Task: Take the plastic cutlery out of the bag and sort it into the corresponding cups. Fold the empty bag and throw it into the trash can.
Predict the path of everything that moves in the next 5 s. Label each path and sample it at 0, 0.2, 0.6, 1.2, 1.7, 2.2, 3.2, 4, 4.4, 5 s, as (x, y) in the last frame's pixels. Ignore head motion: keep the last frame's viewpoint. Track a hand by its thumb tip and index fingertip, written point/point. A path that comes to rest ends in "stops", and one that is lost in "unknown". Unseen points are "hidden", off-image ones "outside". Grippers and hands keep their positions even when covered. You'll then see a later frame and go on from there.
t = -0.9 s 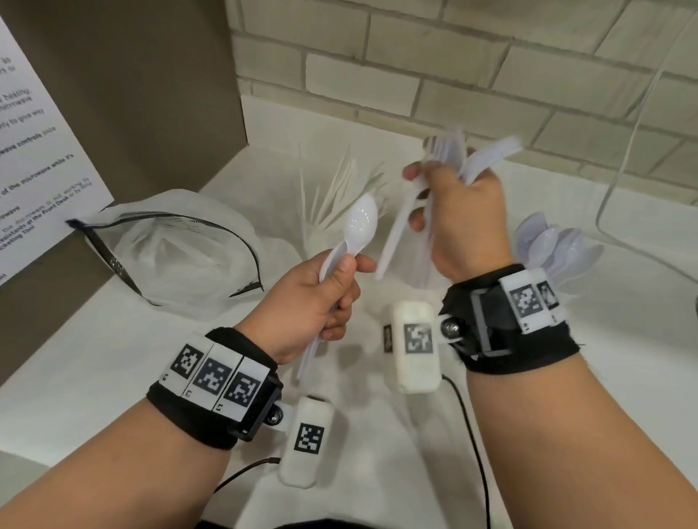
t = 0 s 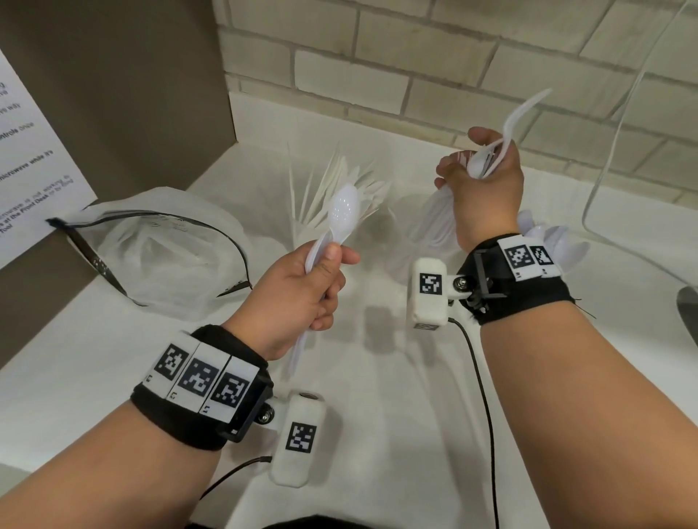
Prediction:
translucent bag with black zipper: (158, 251) (158, 251) (158, 251) (158, 251) (158, 251) (158, 251) (158, 251) (233, 270) (250, 310) (281, 280)
white plastic spoons: (324, 245) (324, 247) (320, 244) (320, 245) (341, 253) (363, 300) hidden hidden hidden hidden
bunch of white plastic forks: (493, 151) (497, 133) (420, 120) (464, 173) hidden hidden hidden hidden hidden hidden
left hand: (336, 243)/(357, 261) (337, 243)/(358, 261) (332, 241)/(353, 259) (332, 240)/(353, 259) (358, 252)/(367, 275) (375, 235)/(402, 277) (276, 265)/(244, 224) (263, 277)/(258, 252) (214, 211)/(223, 214) (125, 189)/(144, 199)
right hand: (448, 168)/(469, 136) (462, 155)/(476, 116) (404, 149)/(415, 117) (421, 168)/(485, 127) (420, 168)/(407, 166) (379, 234)/(354, 223) (588, 226)/(575, 217) (327, 286)/(334, 230) (316, 298)/(321, 260) (431, 261)/(436, 223)

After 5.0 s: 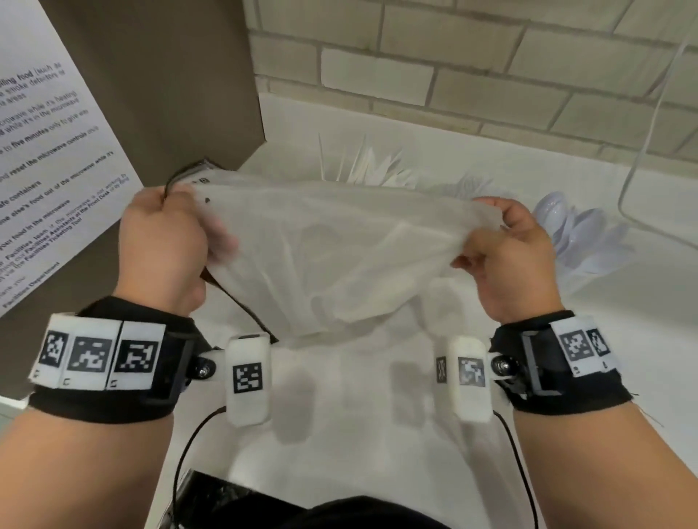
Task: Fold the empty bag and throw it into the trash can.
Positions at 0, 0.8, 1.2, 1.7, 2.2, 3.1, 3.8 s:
translucent bag with black zipper: (333, 249) (368, 239) (301, 191) (283, 257) (309, 291) (277, 306) (179, 396)
left hand: (180, 181)/(196, 190) (275, 215)/(319, 225) (270, 219)/(270, 193) (199, 223)/(202, 218) (303, 279)/(341, 265) (285, 290)/(292, 296) (247, 313)/(241, 313)
right hand: (463, 243)/(467, 206) (448, 178)/(451, 171) (454, 185)/(394, 199) (387, 288)/(393, 262) (321, 289)/(314, 254) (321, 267)/(323, 271) (257, 334)/(275, 327)

